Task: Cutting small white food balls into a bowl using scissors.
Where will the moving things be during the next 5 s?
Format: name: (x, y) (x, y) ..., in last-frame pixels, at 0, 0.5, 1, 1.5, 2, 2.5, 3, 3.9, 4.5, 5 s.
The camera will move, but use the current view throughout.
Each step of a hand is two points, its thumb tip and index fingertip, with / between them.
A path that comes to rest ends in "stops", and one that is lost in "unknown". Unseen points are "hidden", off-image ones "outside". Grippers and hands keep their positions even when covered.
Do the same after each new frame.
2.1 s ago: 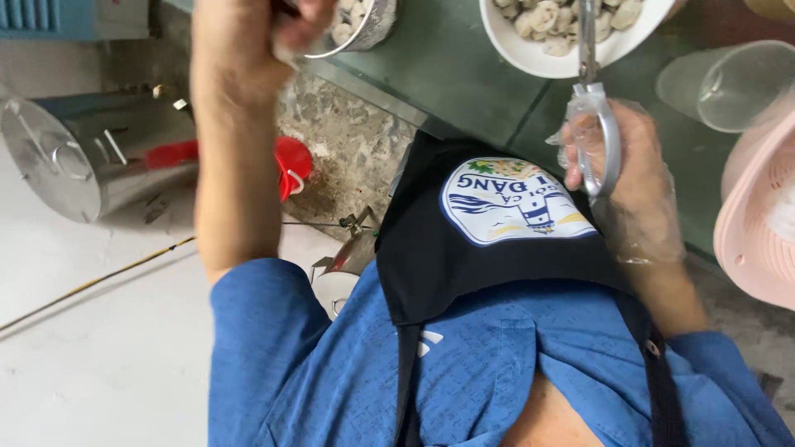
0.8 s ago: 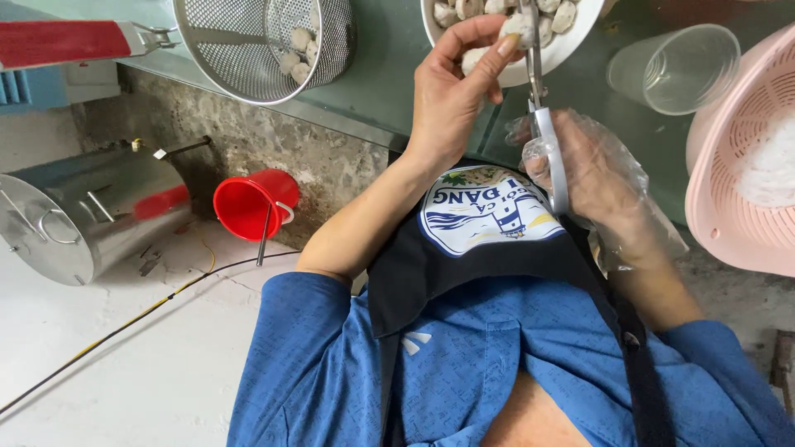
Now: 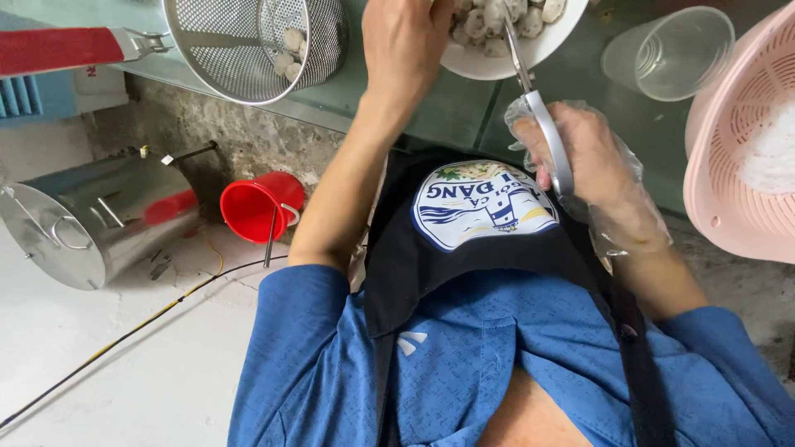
gray-handled kitchen scissors: (529, 93) (548, 89) (524, 93) (529, 87) (520, 95) (512, 93) (519, 90) (507, 107) (525, 83) (529, 86)
handful of white food balls: (477, 36) (472, 31) (467, 26) (417, 20) (446, 30) (483, 19) (416, 43) (482, 35) hidden hidden
right hand: (521, 128)/(525, 139) (534, 146)/(532, 122) (514, 142)/(515, 114) (517, 116)/(513, 135) (507, 145)/(505, 129) (502, 143)/(509, 113) (504, 129)/(514, 139) (499, 154)/(499, 122) (515, 115)/(516, 131) (523, 122)/(520, 130)

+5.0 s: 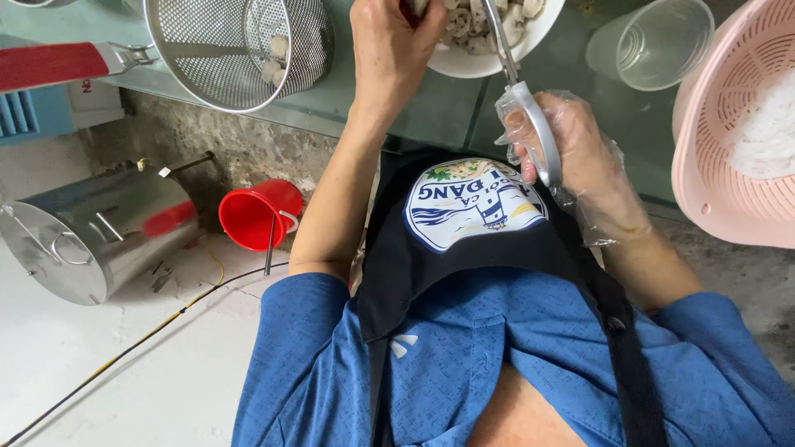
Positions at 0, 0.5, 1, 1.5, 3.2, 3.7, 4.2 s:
gray-handled kitchen scissors: (515, 84) (517, 84) (517, 73) (526, 68) (529, 62) (521, 59) (534, 56)
left hand: outside/(418, 11) (441, 6)/outside (274, 75)/(278, 65) (305, 60)/(294, 41) (266, 45)/(267, 43) (278, 48)/(278, 44) (257, 57)/(249, 49)
right hand: (511, 120)/(509, 129) (512, 123)/(510, 126) (511, 107)/(509, 111) (520, 102)/(518, 107) (520, 93)/(518, 104) (512, 90)/(511, 102) (522, 89)/(520, 99)

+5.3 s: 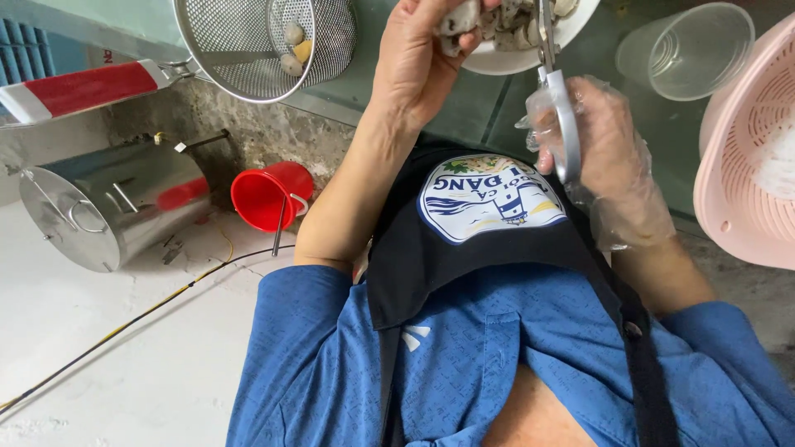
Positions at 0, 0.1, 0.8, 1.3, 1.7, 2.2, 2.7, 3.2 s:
gray-handled kitchen scissors: (551, 75) (548, 78) (526, 88) (539, 82) (518, 94) (532, 97) (520, 100) (519, 106)
handful of white food balls: (458, 24) (460, 21) (455, 31) (414, 25) (449, 27) (460, 34) (468, 31) (447, 65)
left hand: outside outside (491, 16)/(491, 18) (401, 2)/outside (474, 29)/(474, 13) (491, 37)/(485, 29) (457, 31)/(458, 16) (484, 50)/(482, 42)
right hand: (535, 124)/(537, 112) (529, 123)/(533, 114) (512, 136)/(525, 105) (534, 119)/(525, 120) (511, 154)/(516, 110) (527, 136)/(523, 132) (510, 158)/(522, 119) (513, 153)/(523, 126)

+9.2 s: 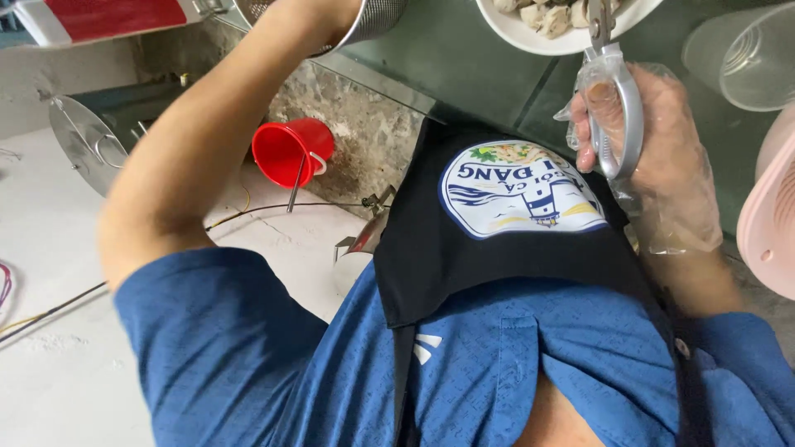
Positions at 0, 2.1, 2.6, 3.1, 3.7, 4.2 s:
gray-handled kitchen scissors: (602, 52) (621, 53) (622, 52) (627, 53) (615, 54) (631, 76)
handful of white food balls: hidden hidden hidden (360, 0) (612, 8) outside
right hand: (594, 85)/(581, 113) (610, 86)/(590, 110) (612, 84)/(592, 114) (613, 85)/(595, 104) (603, 91)/(584, 107) (607, 135)/(605, 115)

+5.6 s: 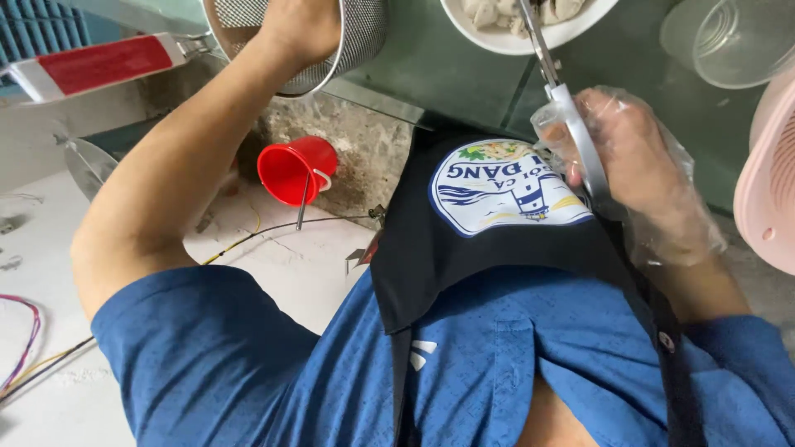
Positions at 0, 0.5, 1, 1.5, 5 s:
gray-handled kitchen scissors: (556, 88) (569, 81) (571, 76) (577, 73) (594, 151)
white food ball: hidden hidden (347, 45) outside hidden
right hand: (571, 115)/(551, 127) (565, 127)/(557, 123) (564, 121)/(560, 118) (572, 139)/(560, 115) (605, 178)/(635, 169)

